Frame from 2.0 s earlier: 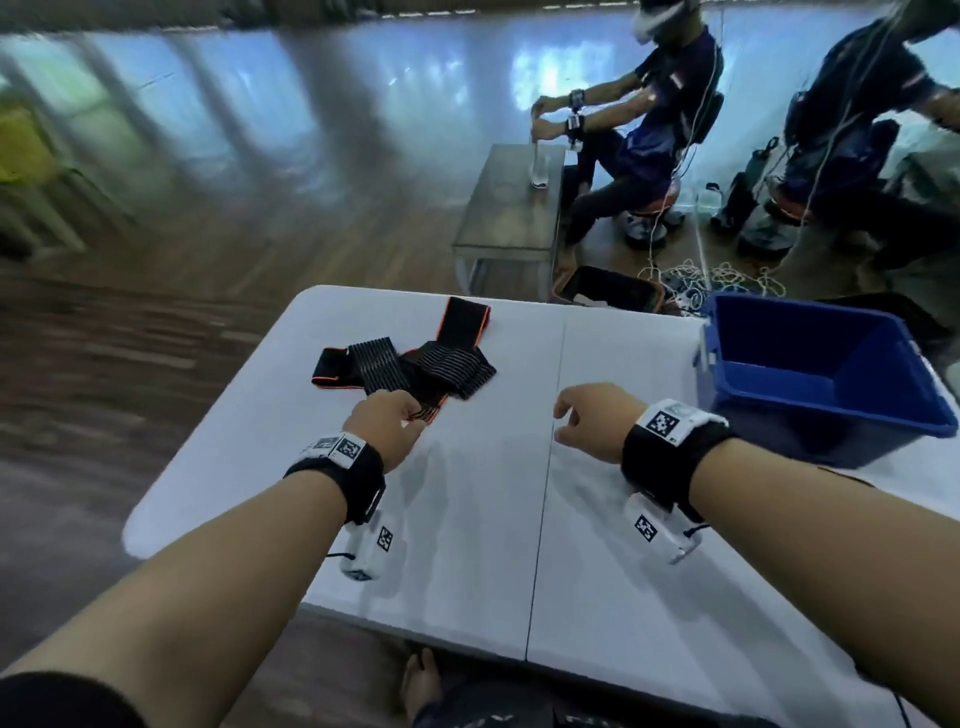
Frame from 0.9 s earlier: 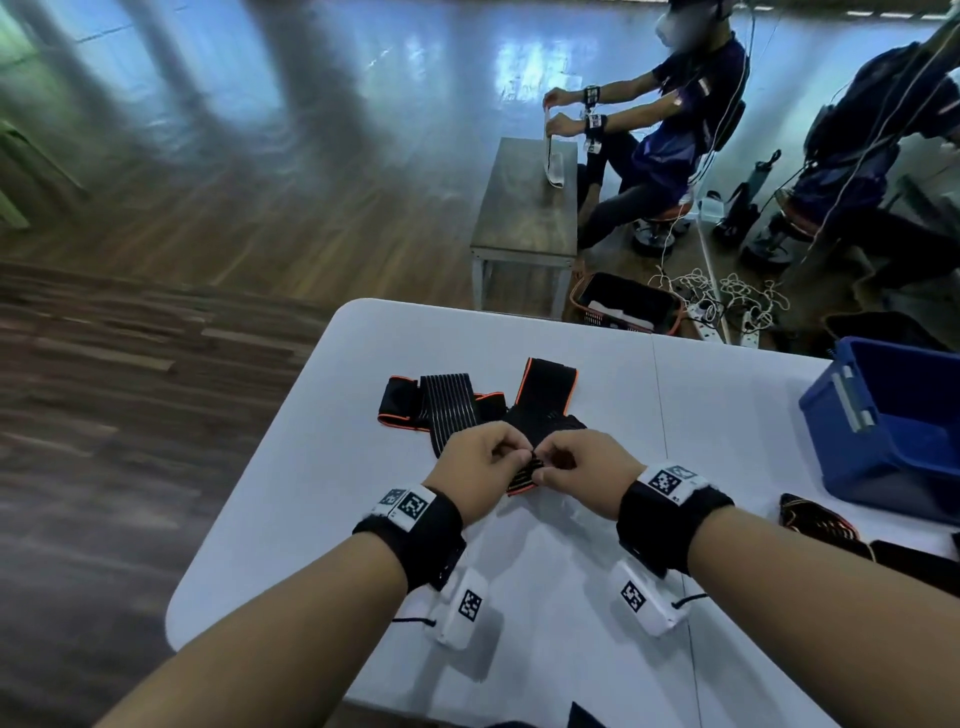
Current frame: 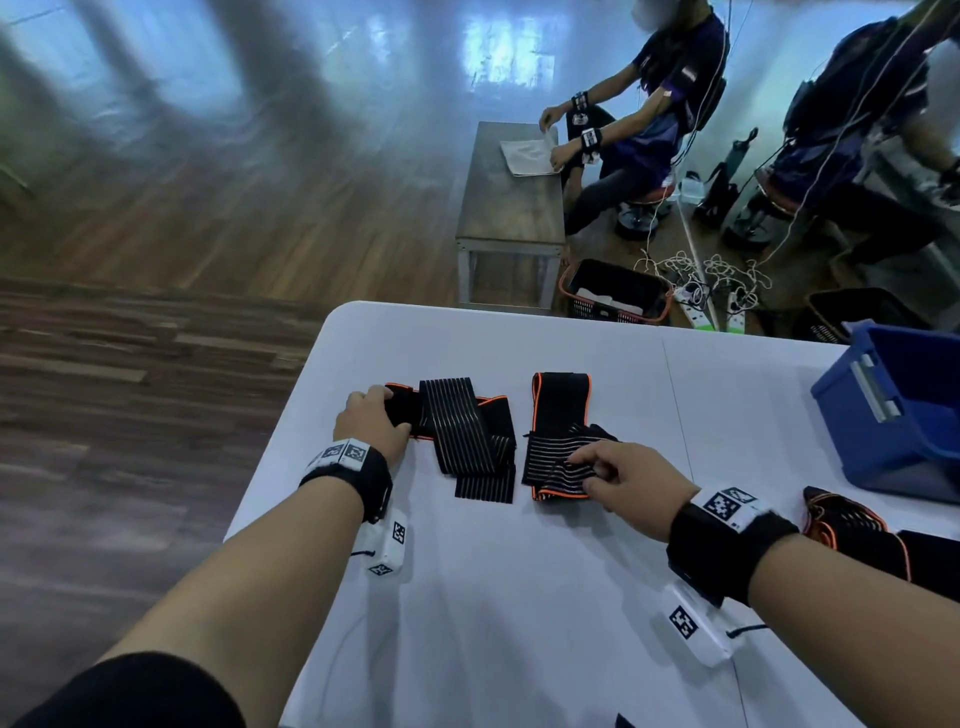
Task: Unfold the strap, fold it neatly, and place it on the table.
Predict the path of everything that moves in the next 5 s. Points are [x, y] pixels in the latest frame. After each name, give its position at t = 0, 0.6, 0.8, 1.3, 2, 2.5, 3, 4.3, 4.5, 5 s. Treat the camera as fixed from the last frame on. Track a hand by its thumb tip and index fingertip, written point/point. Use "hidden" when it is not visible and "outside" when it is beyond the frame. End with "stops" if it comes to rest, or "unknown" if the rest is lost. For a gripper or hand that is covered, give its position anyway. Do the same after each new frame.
black strap with orange edges: [423, 411] [436, 356] [440, 333] [582, 362] [559, 405] [574, 402] [769, 406] [892, 497] [892, 514] [868, 480]
black strap with orange edges: [559, 425] [556, 433] [577, 427] [700, 465] [656, 607] [665, 492] [815, 410] [857, 499] [858, 519] [862, 500]
left hand: [404, 425]/[388, 396] [408, 297]/[410, 292] [424, 255]/[415, 231] [534, 226]/[571, 198] [502, 321]/[523, 299] [526, 322]/[538, 299] [740, 288]/[749, 275] outside/[894, 372] outside/[890, 384] outside/[908, 377]
right hand: [591, 480]/[569, 466] [588, 471]/[581, 466] [614, 429]/[605, 429] [769, 397]/[773, 403] [601, 493]/[614, 463] [643, 425]/[628, 393] [873, 326]/[918, 287] outside/[941, 339] [940, 363]/[930, 348] [953, 392]/outside

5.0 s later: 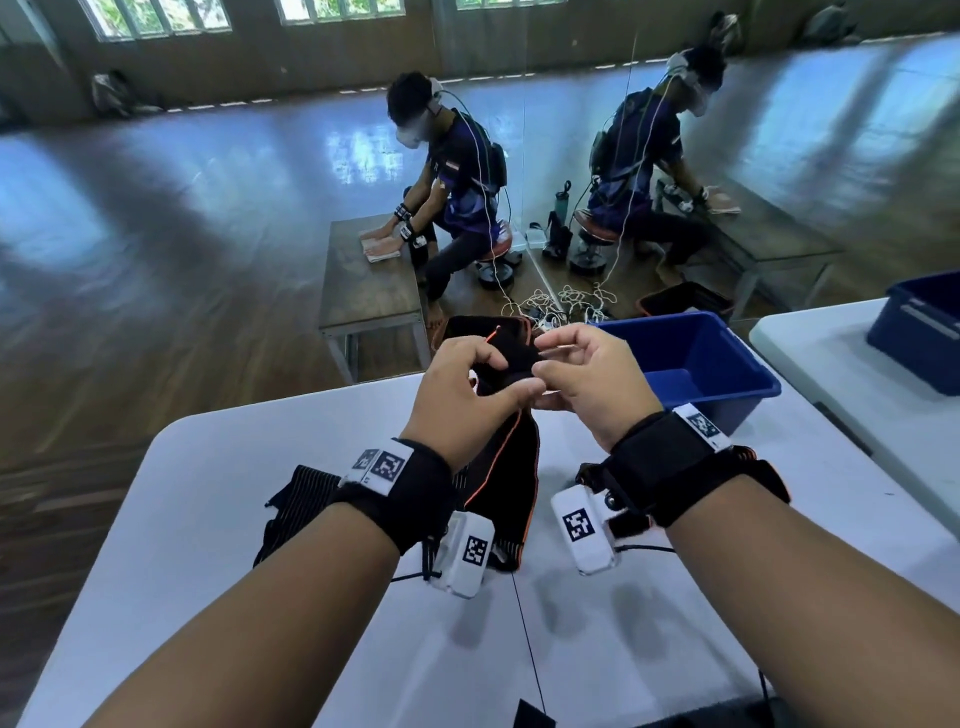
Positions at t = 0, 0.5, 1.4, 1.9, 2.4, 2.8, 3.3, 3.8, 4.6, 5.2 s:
black strap with orange edges: [492, 450] [509, 455] [438, 410] [453, 396] [484, 389] [456, 330] [455, 484] [469, 542] [459, 542] [469, 537]
black strap with orange edges: [514, 465] [529, 481] [467, 420] [469, 402] [503, 391] [468, 331] [496, 483] [510, 542] [506, 546] [492, 530]
left hand: [530, 380]/[501, 369] [459, 533]/[470, 490] [412, 327]/[407, 310] [450, 309]/[438, 285] [444, 301]/[444, 269] [434, 295]/[396, 248] [480, 578]/[477, 566] [474, 676]/[506, 659] [419, 493]/[432, 467] [427, 485]/[435, 462]
right hand: [536, 371]/[536, 350] [563, 386]/[545, 374] [468, 302]/[448, 294] [465, 316]/[460, 270] [494, 317]/[495, 281] [496, 276]/[493, 236] [531, 555]/[518, 538] [589, 634]/[546, 639] [509, 449]/[501, 435] [493, 440]/[474, 428]

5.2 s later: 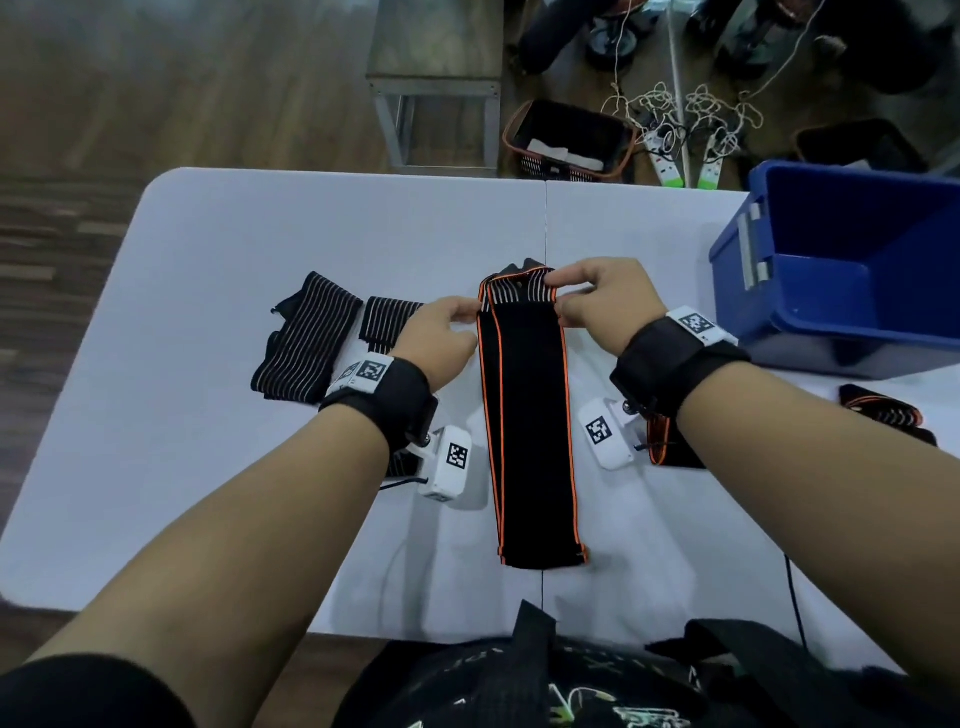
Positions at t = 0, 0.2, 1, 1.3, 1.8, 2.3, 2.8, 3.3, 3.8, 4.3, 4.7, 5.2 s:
black strap with orange edges: [506, 417] [524, 416] [523, 417] [524, 420] [528, 430] [534, 438] [537, 436] [536, 435] [541, 439] [541, 450] [541, 437] [534, 448]
black strap with orange edges: [535, 417] [530, 416] [528, 417] [529, 420] [533, 430] [538, 438] [540, 436] [539, 435] [545, 439] [545, 450] [545, 438] [537, 448]
left hand: [468, 343]/[483, 313] [481, 337]/[486, 311] [497, 388]/[490, 374] [496, 432]/[489, 431] [487, 487]/[497, 485] [521, 583]/[516, 560] [515, 530]/[494, 553] [534, 563]/[511, 509] [505, 520]/[503, 530] [509, 519]/[496, 500] [489, 535]/[508, 483] [509, 487]/[483, 539]
right hand: [568, 308]/[548, 287] [551, 315]/[537, 290] [536, 394]/[535, 377] [574, 439]/[572, 435] [597, 510]/[582, 501] [583, 582]/[585, 566] [571, 532]/[595, 556] [551, 562]/[569, 534] [569, 518]/[580, 529] [574, 524]/[590, 504] [553, 536]/[568, 528] [569, 491]/[599, 534]

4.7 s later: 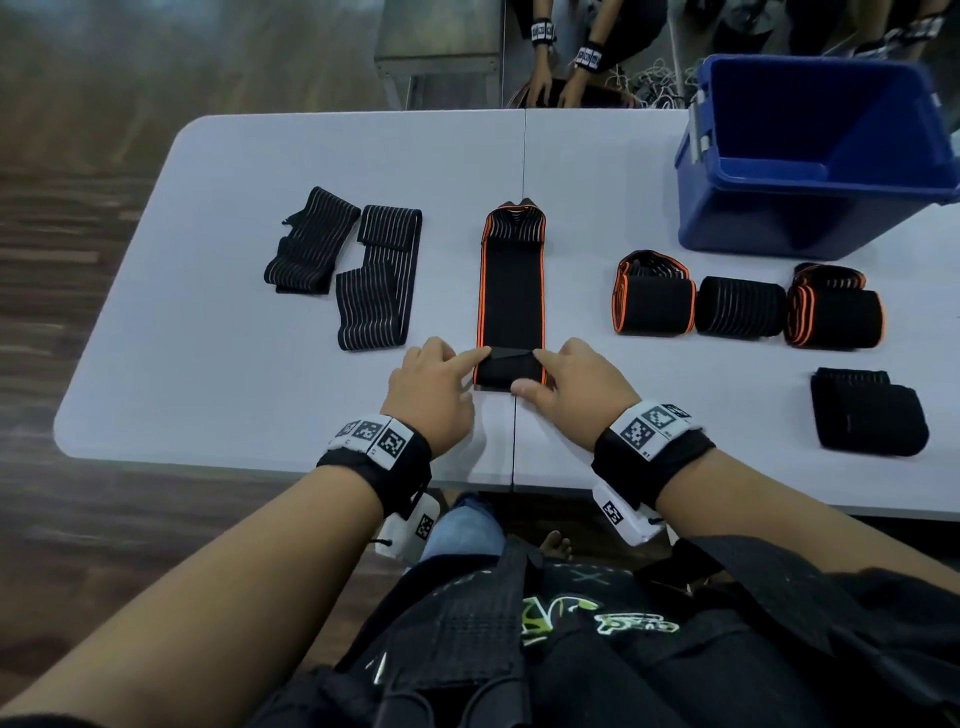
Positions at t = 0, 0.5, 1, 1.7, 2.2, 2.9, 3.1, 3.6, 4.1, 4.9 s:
black strap with orange edges: [510, 299] [504, 310] [496, 311] [498, 309] [492, 332] [488, 335] [495, 340] [500, 348] [639, 401] [748, 390]
black strap with orange edges: [513, 299] [507, 310] [499, 311] [500, 309] [494, 332] [490, 334] [498, 340] [503, 348] [642, 402] [753, 391]
left hand: [467, 390]/[484, 348] [483, 346]/[459, 385] [473, 349]/[476, 341] [472, 329]/[468, 353] [468, 327]/[460, 367] [456, 332]/[455, 326] [468, 342]/[479, 327] [470, 359]/[465, 328] [622, 408]/[608, 384] [680, 369]/[675, 347]
right hand: [519, 379]/[536, 380] [536, 349]/[562, 382] [520, 359]/[534, 338] [527, 336]/[542, 350] [529, 325]/[542, 356] [517, 333]/[525, 331] [527, 344]/[510, 326] [530, 349]/[539, 336] [684, 404]/[697, 414] [822, 381]/[826, 380]

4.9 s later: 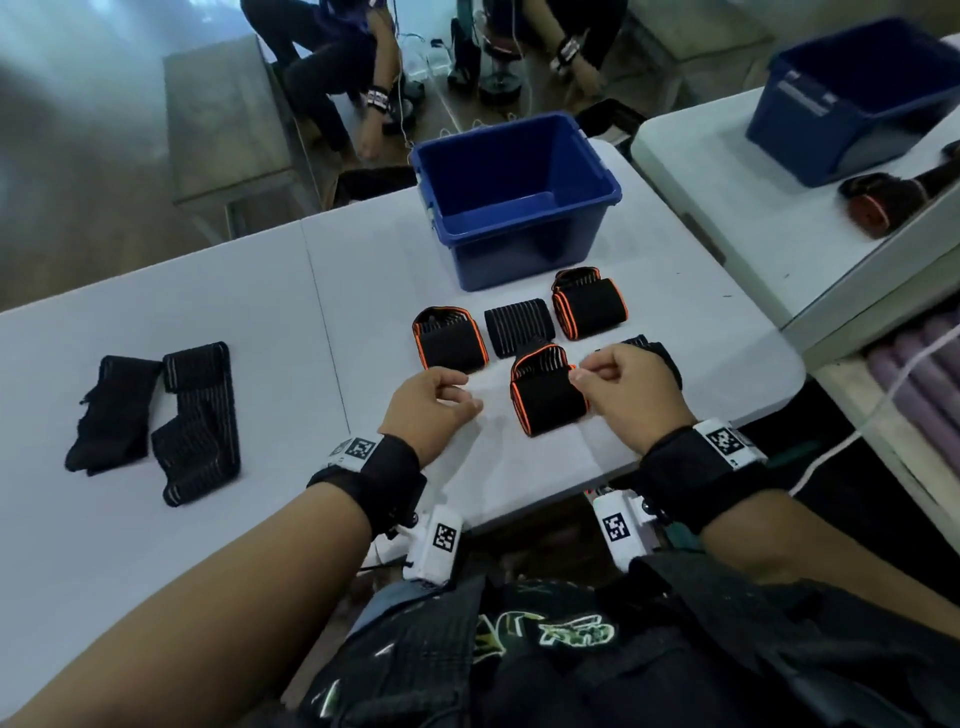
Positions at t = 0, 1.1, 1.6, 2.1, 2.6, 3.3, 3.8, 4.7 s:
black strap with gray stripes: [115, 413] [115, 413] [131, 410] [148, 404] [90, 434] [63, 479] [10, 384] [70, 276]
black strap with gray stripes: [198, 423] [198, 423] [198, 423] [198, 423] [213, 444] [212, 444] [92, 384] [24, 272]
left hand: [479, 401]/[469, 384] [196, 503]/[203, 486] [58, 373]/[65, 379] [114, 362]/[110, 353] [34, 422]/[39, 414] [2, 461]/[4, 447] outside outside
right hand: [576, 371]/[581, 367] [243, 461]/[254, 461] [218, 455]/[223, 458] [216, 444]/[219, 446] [185, 401]/[201, 375] [191, 385]/[199, 382] [94, 272]/[75, 273] outside

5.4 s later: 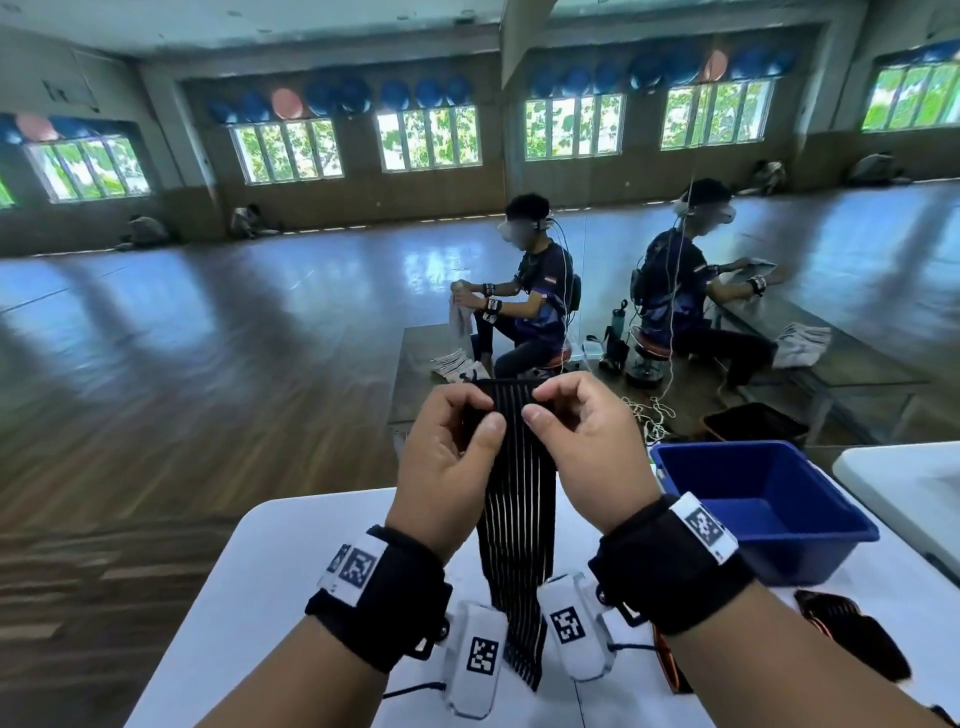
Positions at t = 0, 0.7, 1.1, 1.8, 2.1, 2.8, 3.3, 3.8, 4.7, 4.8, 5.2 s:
black strap with gray stripes: [513, 518] [495, 527] [503, 634] [504, 658] [502, 659] [499, 655] [504, 664] [503, 662] [502, 663] [502, 663] [506, 652]
black strap with gray stripes: [523, 521] [503, 530] [508, 640] [509, 665] [506, 664] [503, 655] [508, 663] [507, 662] [507, 662] [507, 663] [510, 652]
left hand: [494, 422]/[490, 408] [476, 441]/[475, 395] [475, 507]/[480, 477] [480, 537]/[479, 526] [480, 645]/[480, 628] outside outside outside outside outside outside
right hand: [530, 409]/[537, 399] [509, 711]/[487, 661] outside outside outside outside outside outside outside outside outside

